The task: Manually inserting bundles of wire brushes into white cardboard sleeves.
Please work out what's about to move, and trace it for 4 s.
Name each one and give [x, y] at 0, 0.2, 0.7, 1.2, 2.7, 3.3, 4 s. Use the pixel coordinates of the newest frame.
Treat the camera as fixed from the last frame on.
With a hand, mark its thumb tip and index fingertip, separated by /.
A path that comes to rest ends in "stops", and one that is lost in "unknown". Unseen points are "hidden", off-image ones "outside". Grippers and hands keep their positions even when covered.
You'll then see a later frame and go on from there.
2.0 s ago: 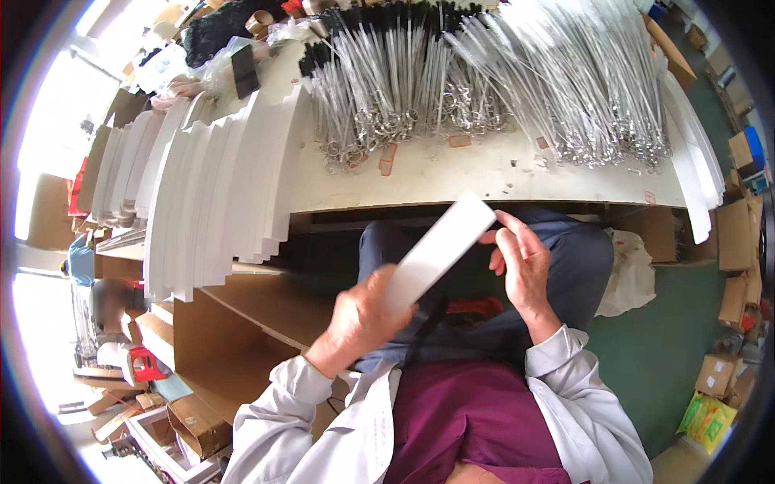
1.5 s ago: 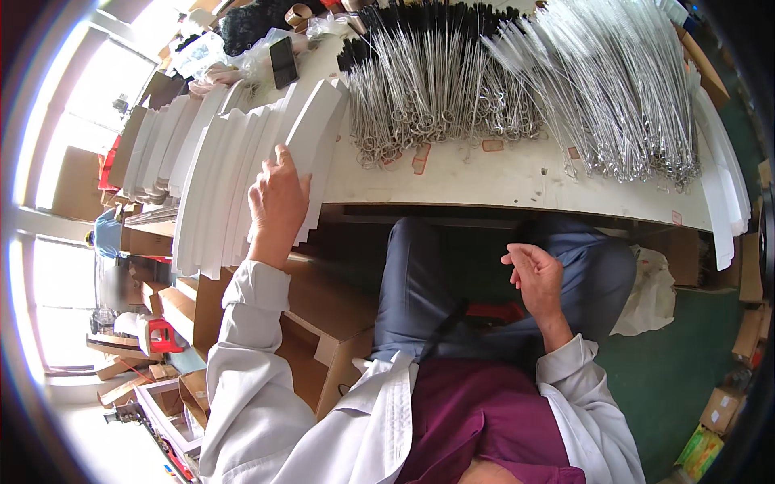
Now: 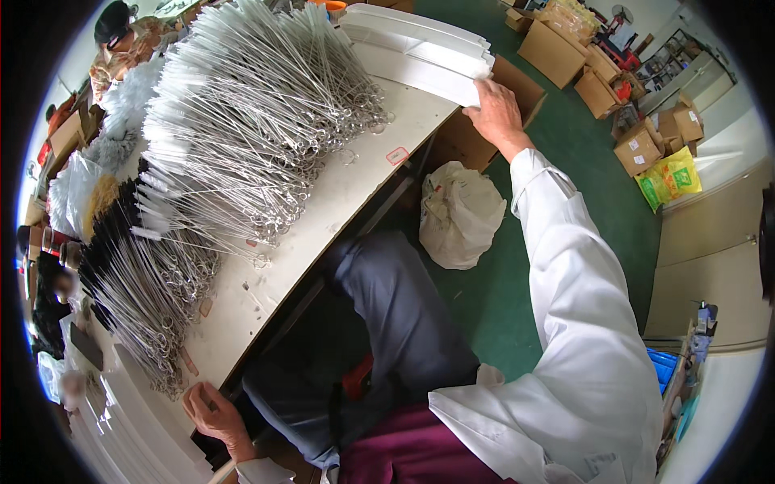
white cardboard sleeve: [419, 75] [419, 82] [437, 90] [489, 196] [276, 441] [277, 440] [269, 448]
left hand: [203, 386]/[200, 385] [200, 385]/[196, 383] [200, 379]/[197, 376] [213, 381]/[204, 375] [302, 408]/[270, 383] [314, 400]/[279, 380] [317, 402]/[289, 382]
right hand: [468, 110]/[477, 82] [463, 117]/[474, 90] [483, 137]/[500, 116] [499, 216]/[501, 200] [331, 387]/[306, 360] [330, 375]/[315, 354] [321, 387]/[326, 379]

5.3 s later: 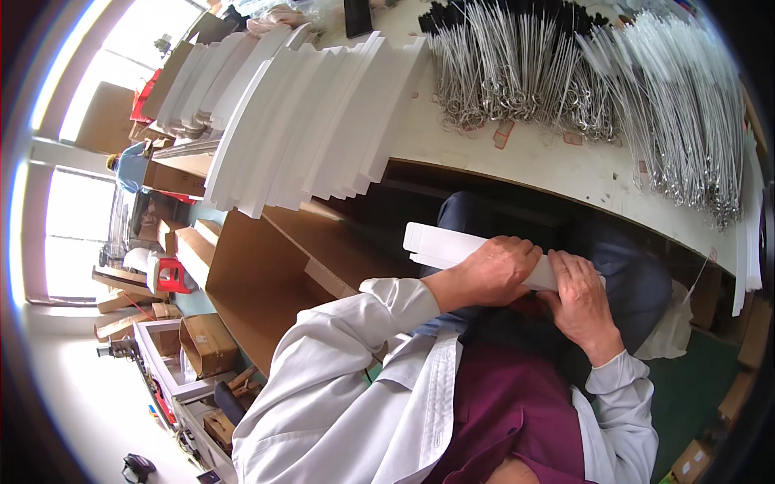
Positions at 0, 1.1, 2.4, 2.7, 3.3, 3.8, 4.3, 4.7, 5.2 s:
white cardboard sleeve: [499, 259] [561, 158] [547, 230] [551, 255] [523, 285] [533, 281] [537, 285] [527, 289] [525, 293]
left hand: [523, 289]/[535, 253] [515, 173]/[514, 138] [499, 239]/[511, 194] [520, 262]/[522, 215] [499, 303]/[509, 251] [522, 296]/[531, 248] [520, 297]/[529, 263] [521, 299]/[520, 256] [522, 304]/[514, 273]
right hand: [548, 293]/[557, 253] [586, 193]/[585, 158] [588, 236]/[586, 212] [580, 246]/[594, 220] [558, 264]/[553, 265] [532, 281]/[532, 283] [531, 284]/[541, 261] [527, 284]/[527, 273] [531, 280]/[529, 286]

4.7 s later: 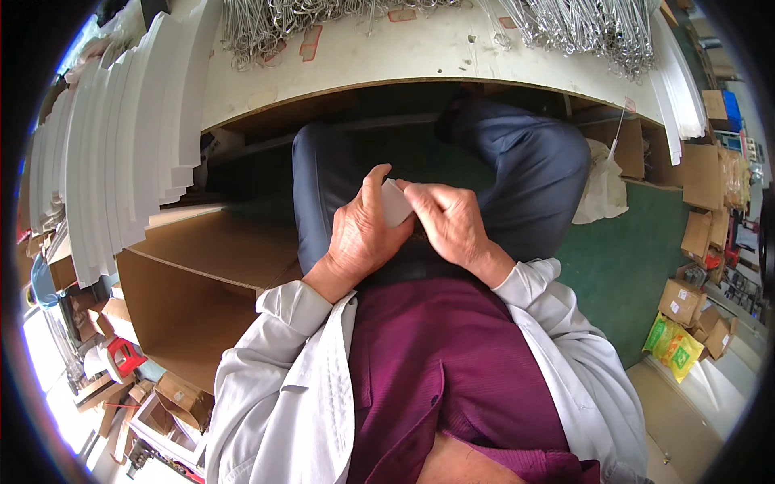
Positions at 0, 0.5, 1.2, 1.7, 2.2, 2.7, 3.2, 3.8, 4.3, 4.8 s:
white cardboard sleeve: [395, 206] [399, 211] [389, 209] [390, 202] [288, 156] [202, 81] [220, 37] [207, 39] stops
set of black-bristled wire brushes: hidden hidden hidden hidden hidden hidden hidden outside outside [382, 14]
left hand: [408, 213]/[386, 167] [413, 218]/[387, 189] [401, 216]/[378, 182] [401, 218]/[380, 178] [310, 172]/[269, 138] [218, 31]/[188, 46] outside/[214, 15] outside [357, 3]/[372, 15] [385, 30]/[406, 43]
right hand: [403, 196]/[401, 183] [410, 189]/[411, 196] [392, 217]/[394, 183] [405, 195]/[403, 174] [399, 51]/[407, 38] [366, 43]/[369, 35] [376, 41]/[386, 42] [402, 27]/[415, 32] [426, 1]/outside outside

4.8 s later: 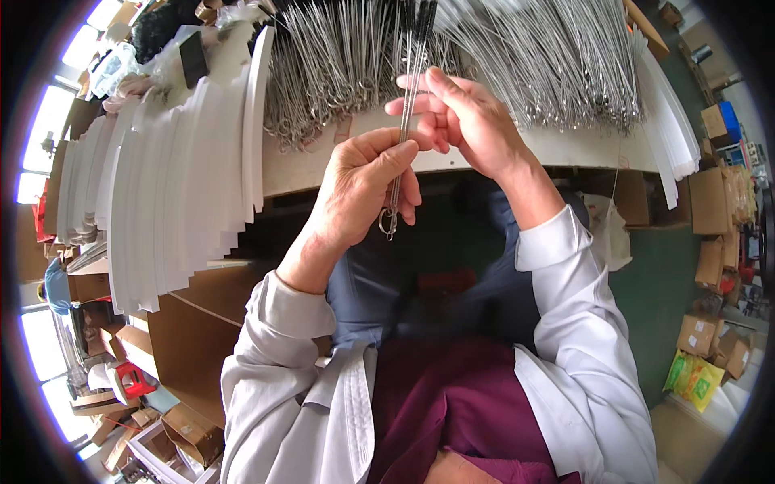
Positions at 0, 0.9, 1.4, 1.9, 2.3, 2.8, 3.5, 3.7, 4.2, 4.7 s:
set of black-bristled wire brushes: [406, 121] [402, 130] [406, 126] [433, 127] [436, 146] [447, 128] [619, 111] [589, 100] [575, 83] [567, 72]
left hand: [409, 142]/[426, 148] [379, 216]/[408, 224] [390, 217]/[409, 219] [354, 212]/[364, 200] [348, 218]/[363, 204] [415, 244]/[425, 235] [455, 162]/[457, 157] [477, 162]/[478, 157] [499, 155]/[499, 153] [555, 117]/[551, 125]
right hand: [434, 72]/[404, 85] [398, 79]/[381, 88] [412, 72]/[387, 83] [431, 100]/[409, 108] [448, 113]/[410, 124] [464, 104]/[411, 135] [603, 128]/[602, 129] [585, 124]/[590, 111] [565, 115]/[571, 123] [569, 133]/[570, 144]

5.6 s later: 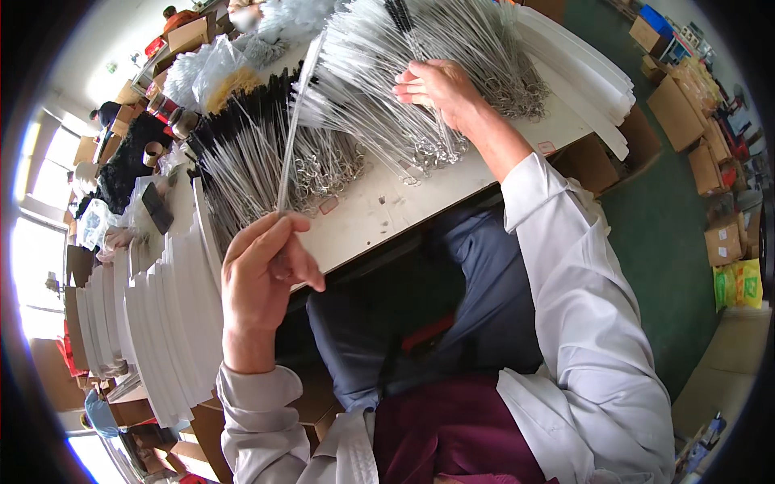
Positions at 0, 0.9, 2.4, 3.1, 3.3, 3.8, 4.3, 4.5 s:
set of black-bristled wire brushes: [419, 60] [352, 296] [394, 299] [371, 297] [373, 294] [375, 297] [381, 292] [382, 293]
set of white-bristled wire brushes: [292, 143] [356, 321] [384, 308] [363, 306] [364, 302] [369, 303] [374, 300] [375, 301]
left hand: [283, 219]/[313, 222] [327, 326]/[333, 335] [297, 289]/[307, 283] [285, 294]/[293, 292] [285, 288]/[296, 288] [289, 290]/[297, 288] [309, 290]/[312, 285] [304, 289]/[309, 289]
right hand: [408, 62]/[401, 79] [384, 303]/[393, 314] [411, 313]/[410, 323] [392, 312]/[394, 323] [392, 309]/[397, 310] [394, 311]/[400, 308] [399, 305]/[404, 308] [401, 305]/[405, 307]

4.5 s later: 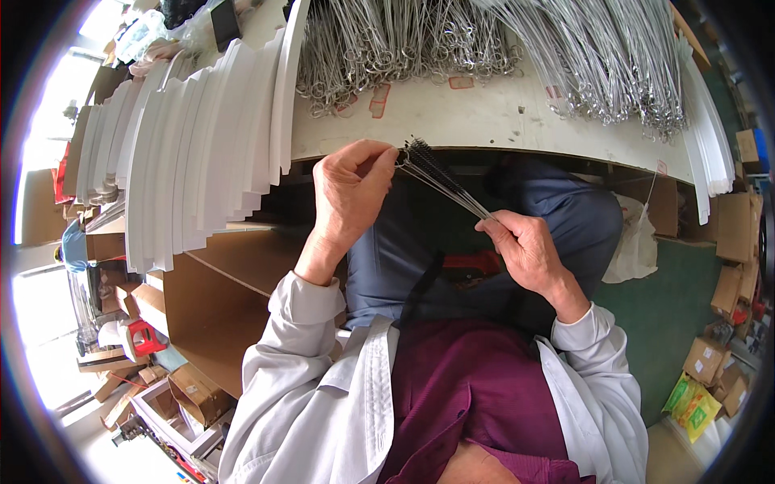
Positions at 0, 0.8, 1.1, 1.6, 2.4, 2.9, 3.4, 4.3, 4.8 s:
white cardboard sleeve: [285, 83] [285, 83] [285, 83] [285, 83] [299, 80] [313, 101] [301, 113] [336, 148] [348, 144]
set of black-bristled wire brushes: [470, 200] [476, 205] [477, 206] [486, 194] [484, 187] [454, 240] [452, 237] [443, 210] [462, 220]
set of white-bristled wire brushes: [465, 204] [471, 210] [472, 210] [483, 200] [479, 192] [449, 247] [449, 244] [440, 215] [458, 227]
left hand: [393, 153]/[395, 157] [394, 162]/[393, 170] [408, 168]/[402, 175] [390, 171]/[384, 156] [300, 119]/[305, 116] [341, 112]/[351, 89] [324, 115]/[340, 96] [370, 149]/[388, 148] [386, 146]/[409, 153]
right hand: [486, 223]/[484, 226] [492, 224]/[490, 228] [490, 227]/[492, 232] [497, 218]/[493, 228] [494, 214]/[486, 227] [473, 259]/[468, 283] [471, 256]/[470, 284] [446, 226]/[456, 230] [436, 237]/[456, 219]

